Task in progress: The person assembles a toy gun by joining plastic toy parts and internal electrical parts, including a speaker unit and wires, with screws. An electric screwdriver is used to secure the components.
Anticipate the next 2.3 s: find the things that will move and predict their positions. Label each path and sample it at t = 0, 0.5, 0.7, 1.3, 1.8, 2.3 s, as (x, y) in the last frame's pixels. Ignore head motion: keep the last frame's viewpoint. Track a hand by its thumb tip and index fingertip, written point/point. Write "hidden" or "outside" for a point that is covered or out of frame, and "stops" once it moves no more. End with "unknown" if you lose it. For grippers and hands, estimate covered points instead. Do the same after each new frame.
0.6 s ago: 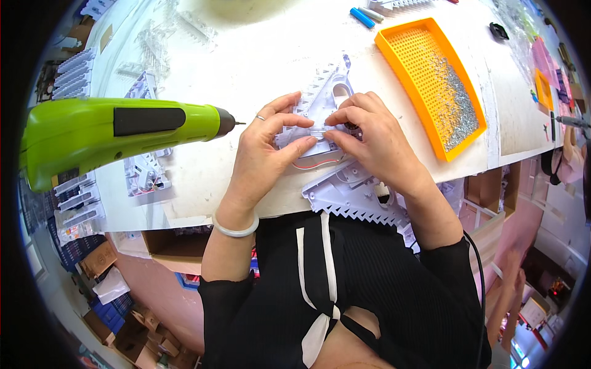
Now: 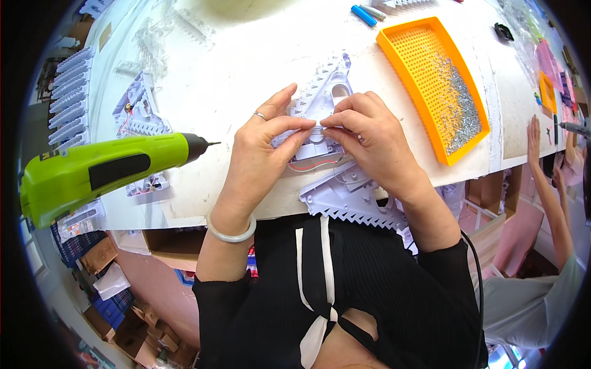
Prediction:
white serrated toy gun shell half without speaker: (351, 196) (351, 196) (351, 196) (350, 187) (340, 183) (340, 183)
left hand: (306, 134)/(311, 120) (308, 138)/(315, 126) (309, 138)/(315, 125) (328, 131)/(328, 116) (289, 108)/(303, 90) (274, 134)/(286, 118)
right hand: (333, 132)/(331, 123) (378, 132)/(379, 123) (394, 169)/(397, 161) (385, 177)/(391, 148) (431, 81)/(421, 71) (359, 123)/(351, 114)

